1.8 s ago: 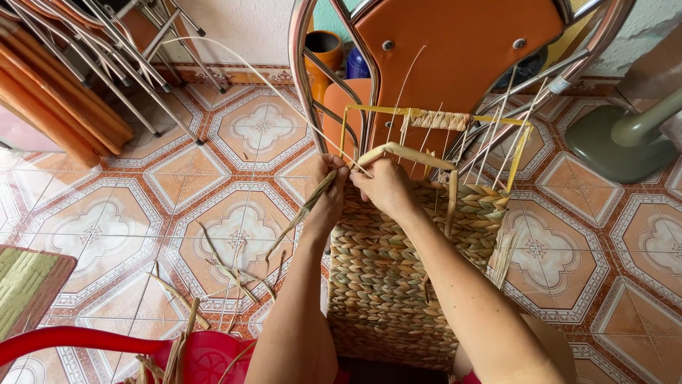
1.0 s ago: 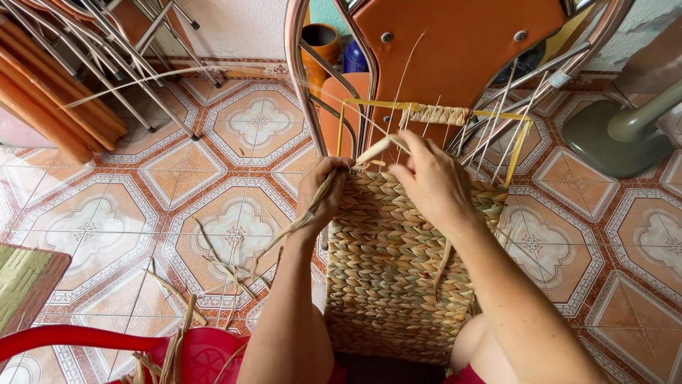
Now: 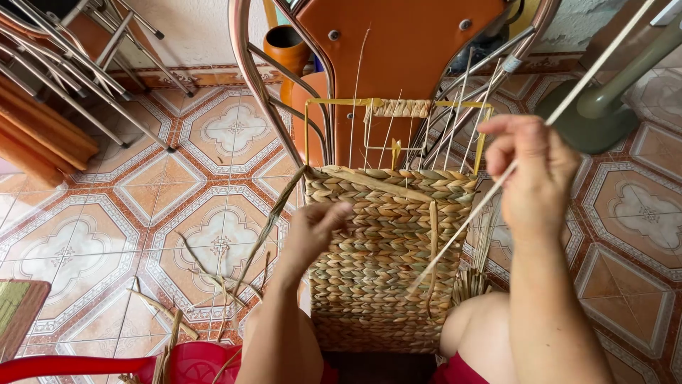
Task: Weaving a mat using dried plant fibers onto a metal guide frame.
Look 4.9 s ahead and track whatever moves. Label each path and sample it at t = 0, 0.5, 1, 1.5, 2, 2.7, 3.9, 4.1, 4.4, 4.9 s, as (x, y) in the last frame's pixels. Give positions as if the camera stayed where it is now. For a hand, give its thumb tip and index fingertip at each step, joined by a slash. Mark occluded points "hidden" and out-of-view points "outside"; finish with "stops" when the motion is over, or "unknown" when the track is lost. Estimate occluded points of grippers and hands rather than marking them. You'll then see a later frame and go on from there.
metal scissors: hidden hidden hidden hidden (481, 245) (388, 219) (396, 228) (398, 227) (400, 225) (423, 217)
thin white stick: (511, 167) (374, 177) (366, 176) (365, 171) (368, 176) (357, 179) (368, 201) (370, 203) (370, 232) (369, 236)
left hand: (348, 205)/(348, 220) (376, 208)/(381, 198) (366, 203)/(372, 203) (364, 198)/(370, 194) (360, 203)/(365, 202) (356, 197)/(357, 199) (371, 222)/(373, 226) (373, 221)/(373, 227) (371, 223)/(375, 227) (365, 215)/(370, 217)
right hand: (526, 124)/(482, 143) (505, 184)/(496, 181) (455, 230)/(453, 226) (457, 266)/(459, 255) (477, 245)/(489, 239) (380, 241)/(392, 207) (387, 251)/(391, 225) (385, 250)/(392, 226) (392, 252)/(397, 227) (420, 230)/(424, 178)

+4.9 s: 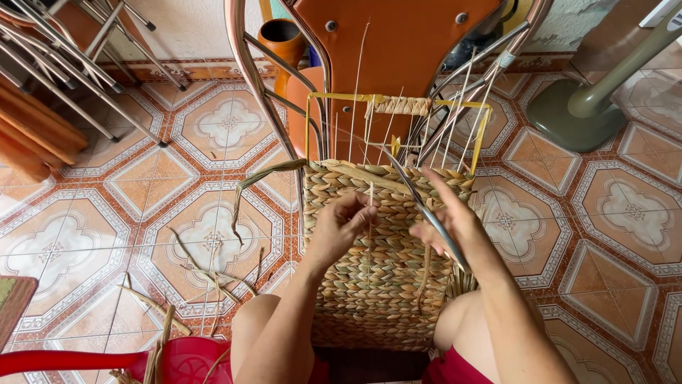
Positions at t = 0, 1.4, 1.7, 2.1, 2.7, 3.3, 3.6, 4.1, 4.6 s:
woven mat on yellow metal frame: (384, 237) (384, 237) (384, 237) (384, 237) (384, 237) (369, 231) (368, 226) (373, 224) (377, 224)
thin white stick: (371, 229) (348, 217) (348, 215) (347, 212) (356, 211) (346, 109) (315, 122) (314, 114) (314, 111)
greenish dried fiber strand: (248, 181) (248, 181) (248, 181) (248, 181) (248, 181) (226, 180) (232, 181) (307, 206) (318, 205)
left hand: (367, 208)/(372, 210) (342, 193)/(345, 194) (343, 194)/(346, 197) (342, 190)/(346, 190) (349, 192)/(347, 193) (294, 163)/(295, 159) (294, 162)/(296, 155) (322, 165)/(327, 157) (324, 158)/(324, 155)
right hand: (422, 224)/(427, 173) (433, 267)/(437, 269) (429, 268)/(430, 274) (465, 257)/(466, 255) (430, 215)/(424, 200) (344, 119)/(343, 117) (317, 117)/(317, 117) (316, 125)/(317, 125) (346, 154)/(344, 141)

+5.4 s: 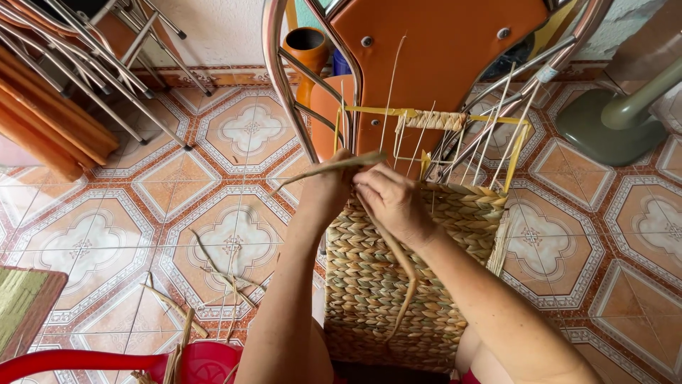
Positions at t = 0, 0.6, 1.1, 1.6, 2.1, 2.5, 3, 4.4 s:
thick tan fiber strand: (411, 275) (429, 266) (433, 268) (464, 240) (460, 123) (434, 119) (467, 202) (472, 259)
greenish dried fiber strand: (336, 165) (446, 193) (449, 198) (451, 191) (451, 191) (398, 199) (404, 230) (458, 140)
left hand: (353, 165)/(352, 169) (358, 164)/(362, 165) (361, 166)/(364, 166) (358, 191)/(368, 181) (366, 172)/(358, 175) (365, 173)/(367, 171) (373, 176)/(371, 176) (382, 170)/(373, 171)
right hand: (359, 181)/(360, 179) (435, 201)/(442, 198) (455, 214)/(458, 203) (419, 209)/(414, 204) (434, 242)/(424, 229) (393, 169)/(389, 161) (427, 191)/(425, 169) (416, 180)/(415, 175)

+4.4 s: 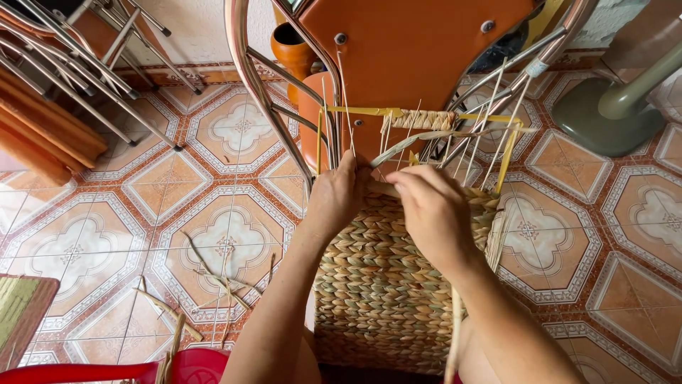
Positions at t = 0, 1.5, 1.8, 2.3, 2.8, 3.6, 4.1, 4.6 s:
woven mat on yellow metal frame: (400, 249) (391, 249) (394, 247) (391, 250) (390, 247) (394, 249) (393, 253) (396, 266)
thick tan fiber strand: (453, 267) (424, 182) (411, 235) (438, 193) (466, 169) (477, 190) (484, 216) (493, 226)
greenish dried fiber strand: (442, 134) hidden hidden (460, 166) (441, 187) (414, 218) (424, 230) (424, 230)
left hand: (365, 168)/(357, 170) (381, 188)/(380, 179) (384, 175)/(373, 183) (379, 174)/(369, 179) (374, 172)/(369, 170) (388, 179)/(386, 176) (302, 168)/(306, 155) (299, 219)/(321, 214)
right hand: (398, 180)/(397, 175) (420, 187)/(418, 179) (404, 168)/(404, 179) (508, 167)/(514, 149) (399, 174)/(396, 164) (417, 193)/(420, 176) (433, 202)/(450, 201) (439, 197)/(450, 200)

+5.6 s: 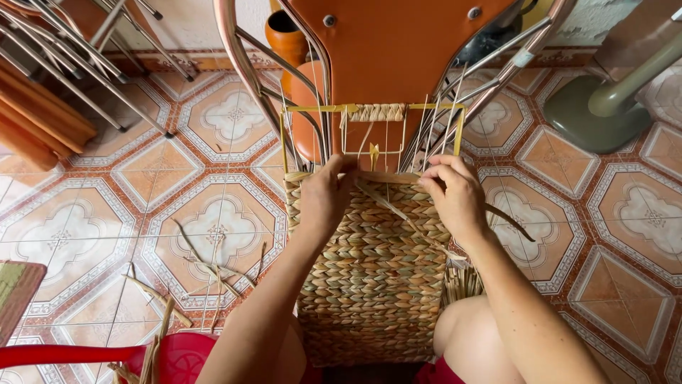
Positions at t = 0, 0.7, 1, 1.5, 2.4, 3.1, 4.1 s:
thick tan fiber strand: (453, 190) (457, 197) (457, 197) (391, 192) (400, 197) (417, 211) (460, 182)
greenish dried fiber strand: (405, 219) (384, 175) (383, 152) (389, 161) (401, 175) (419, 176) (418, 175)
left hand: (352, 169)/(351, 159) (378, 184)/(364, 182) (378, 182)/(369, 172) (375, 173)/(373, 169) (367, 172)/(360, 171) (364, 195)/(372, 172) (385, 183)/(390, 171)
right hand: (420, 182)/(427, 180) (387, 165)/(390, 161) (386, 179)/(383, 173) (390, 168)/(394, 161) (402, 171)/(405, 169) (434, 172)/(443, 175) (434, 197)/(435, 198)

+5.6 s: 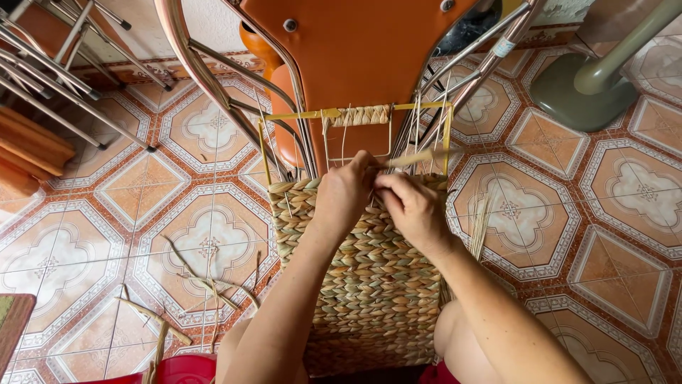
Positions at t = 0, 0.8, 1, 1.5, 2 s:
thick tan fiber strand: (421, 158) (488, 108) (491, 122) (485, 208) (477, 198)
greenish dried fiber strand: (382, 197) (396, 214) stops
left hand: (372, 166)/(369, 167) (375, 180)/(374, 179) (373, 181)/(369, 179) (380, 178)/(380, 172) (378, 174)/(381, 171)
right hand: (382, 185)/(385, 183) (385, 151)/(390, 146) (387, 166)/(393, 165) (425, 185)/(431, 189) (404, 213)/(410, 204)

